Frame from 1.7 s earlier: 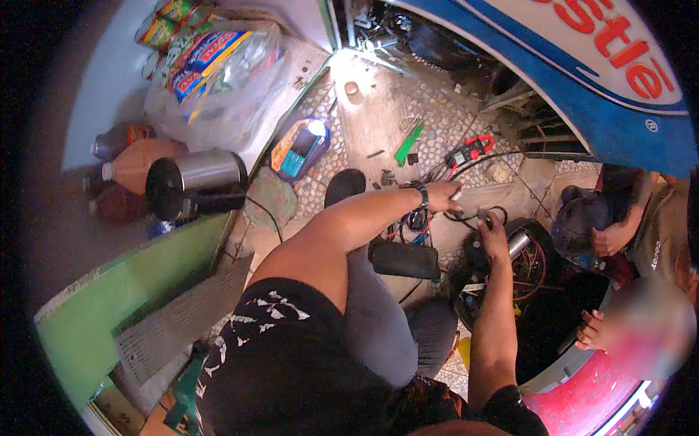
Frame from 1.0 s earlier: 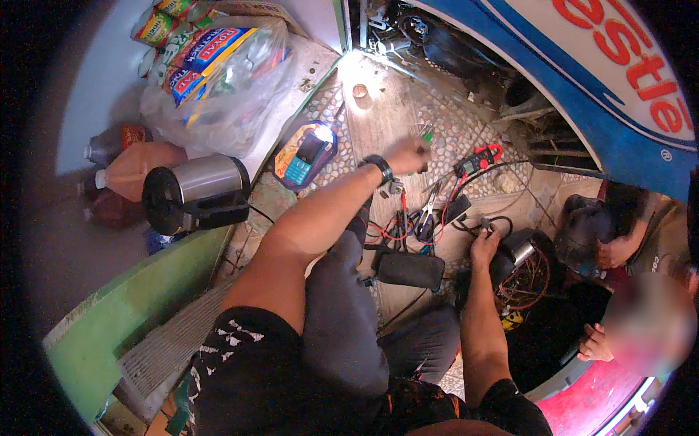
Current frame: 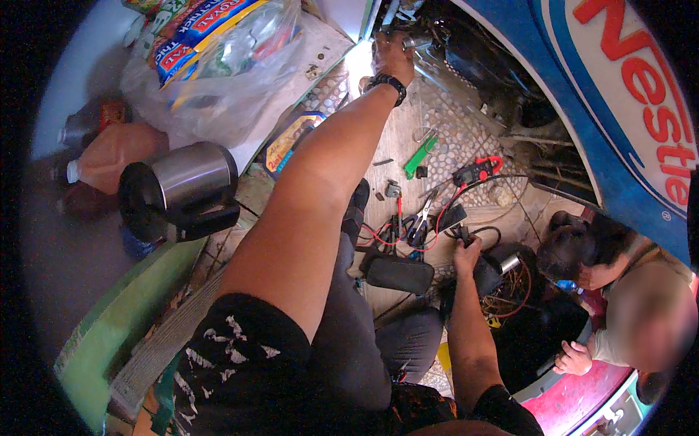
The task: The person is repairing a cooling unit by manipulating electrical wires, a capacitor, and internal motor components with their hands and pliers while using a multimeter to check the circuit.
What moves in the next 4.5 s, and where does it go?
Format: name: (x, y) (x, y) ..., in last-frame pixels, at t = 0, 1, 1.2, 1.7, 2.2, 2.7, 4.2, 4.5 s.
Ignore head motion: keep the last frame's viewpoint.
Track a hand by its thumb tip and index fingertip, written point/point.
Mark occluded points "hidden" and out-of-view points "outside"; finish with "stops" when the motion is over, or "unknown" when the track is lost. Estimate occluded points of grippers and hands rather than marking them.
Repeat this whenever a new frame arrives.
silver cylindrical capacitor: (411, 44) (396, 51) (389, 63) (387, 63) (395, 82) (391, 90) (383, 88) (377, 88)
left hand: (413, 51)/(402, 37) (396, 56)/(383, 38) (380, 57)/(375, 46) (368, 53)/(377, 54) (390, 67)/(386, 59) (397, 81)/(389, 67) (361, 53)/(383, 65) (374, 57)/(374, 61)

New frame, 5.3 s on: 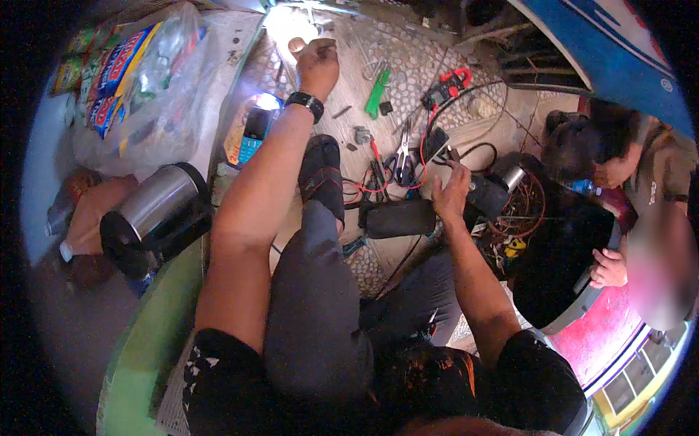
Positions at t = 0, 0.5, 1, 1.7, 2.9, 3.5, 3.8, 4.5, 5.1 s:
black zippered pouch: (399, 219) (399, 219) (399, 219) (399, 219) (399, 219) (399, 219) (394, 227) (386, 234) (386, 234)
left hand: (334, 48)/(332, 42) (344, 75)/(344, 70) (329, 18)/(324, 14) (338, 72)/(336, 66) (380, 105)/(377, 97) (369, 103)/(369, 96) (371, 111)/(370, 104) (362, 51)/(364, 48) (344, 32)/(346, 26)
right hand: (438, 177)/(450, 162) (435, 173)/(439, 168) (423, 183)/(428, 176) (444, 164)/(446, 160) (397, 168)/(419, 154) (433, 196)/(434, 190) (415, 201)/(420, 193) (422, 213)/(428, 201) (425, 216)/(435, 205)

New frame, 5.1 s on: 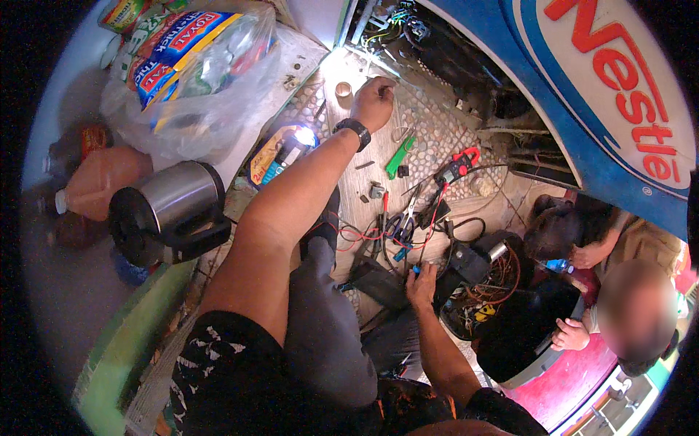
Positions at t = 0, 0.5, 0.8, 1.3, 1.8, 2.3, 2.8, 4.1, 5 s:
blue and black screwdriver: (419, 262) (428, 247) (430, 236) (437, 293) (425, 173) (410, 135) (415, 90) (410, 78) (420, 76)
left hand: (389, 90)/(392, 84) (389, 92)/(393, 88) (390, 85)/(393, 80) (403, 49)/(396, 40) (407, 46)/(404, 41) (409, 46)/(411, 37) (404, 47)/(403, 42) (391, 60)/(393, 56) (393, 53)/(398, 44)
right hand: (412, 271)/(423, 262) (422, 257)/(431, 246) (422, 248)/(431, 237) (432, 300)/(441, 286) (425, 177)/(430, 172) (410, 135)/(414, 131) (420, 82)/(415, 83) (421, 72)/(407, 72) (426, 73)/(415, 72)

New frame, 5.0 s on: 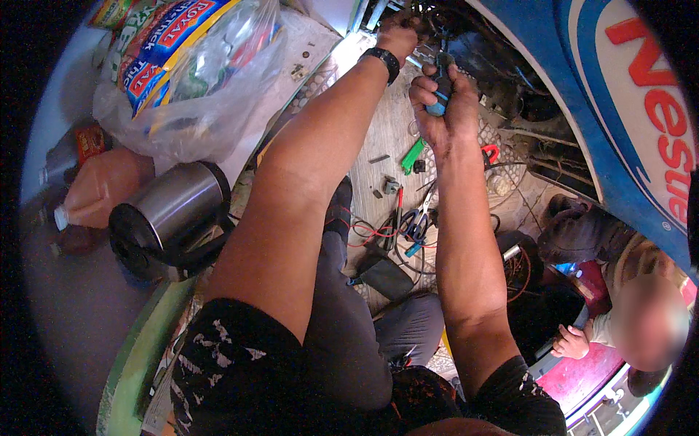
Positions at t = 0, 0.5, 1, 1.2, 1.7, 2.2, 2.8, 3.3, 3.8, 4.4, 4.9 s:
blue and black screwdriver: (442, 70) (445, 76) (443, 152) (423, 191) (435, 157) stops
left hand: (411, 39)/(417, 30) (407, 24)/(407, 22) (388, 37)/(389, 29) (389, 39)/(391, 34) (390, 36)/(390, 28) (380, 37)/(386, 31) (398, 31)/(395, 25) (421, 26)/(410, 25) (418, 36)/(403, 31) (415, 37)/(399, 29) (416, 36)/(397, 26)
right hand: (450, 67)/(438, 66) (454, 74)/(443, 75) (431, 158)/(441, 145) (415, 198)/(427, 183) (426, 57)/(423, 54) (410, 22)/(413, 21) (411, 26)/(422, 26) (411, 29)/(421, 29) (417, 67)/(419, 63) (416, 88)/(417, 85) (414, 96)/(414, 92)

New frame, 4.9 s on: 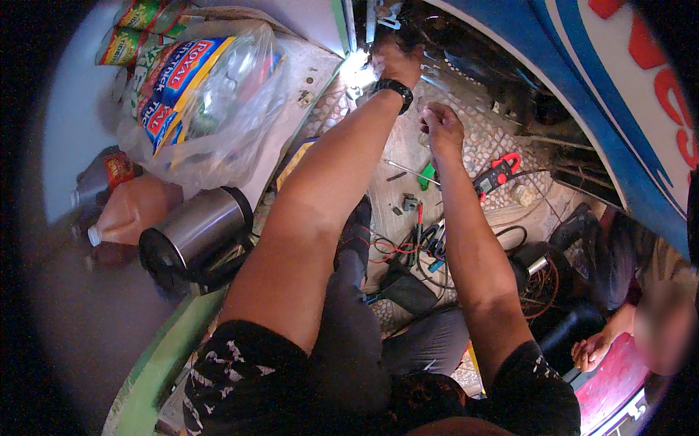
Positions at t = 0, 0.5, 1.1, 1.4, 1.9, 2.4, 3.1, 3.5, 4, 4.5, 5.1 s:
left hand: (421, 47)/(402, 39) (423, 46)/(404, 43) (433, 47)/(402, 38) (431, 45)/(410, 39) (422, 48)/(403, 42) (427, 49)/(412, 43) (434, 45)/(415, 38) (429, 41)/(411, 40) (417, 40)/(401, 37) (407, 38)/(403, 36) (406, 31)/(392, 33)
right hand: (426, 110)/(427, 105) (425, 114)/(425, 110) (431, 127)/(430, 124) (440, 157)/(441, 150) (441, 169)/(442, 162) (438, 170)/(440, 163) (427, 170)/(430, 163) stops

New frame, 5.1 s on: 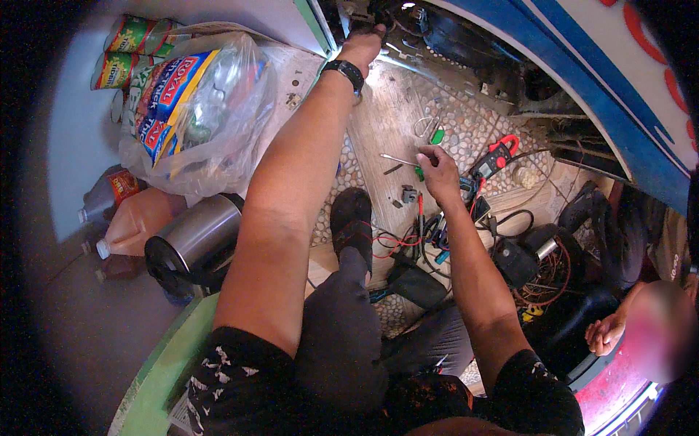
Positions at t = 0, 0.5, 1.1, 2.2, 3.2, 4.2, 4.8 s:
dark-handled pliers: (437, 229) (437, 229) (437, 229) (437, 229) (447, 231) (417, 71) (416, 66)
left hand: (385, 24)/(373, 28) (385, 25)/(374, 28) (399, 30)/(390, 28) (372, 40)/(374, 32) (394, 28)/(395, 24) (391, 27)/(392, 27) (382, 26)/(385, 22)
right hand: (421, 157)/(423, 151) (420, 156)/(422, 151) (426, 157)/(428, 154) (432, 155)/(438, 150) (442, 241)/(459, 227) (424, 70)/(432, 65) (424, 64)/(430, 57)

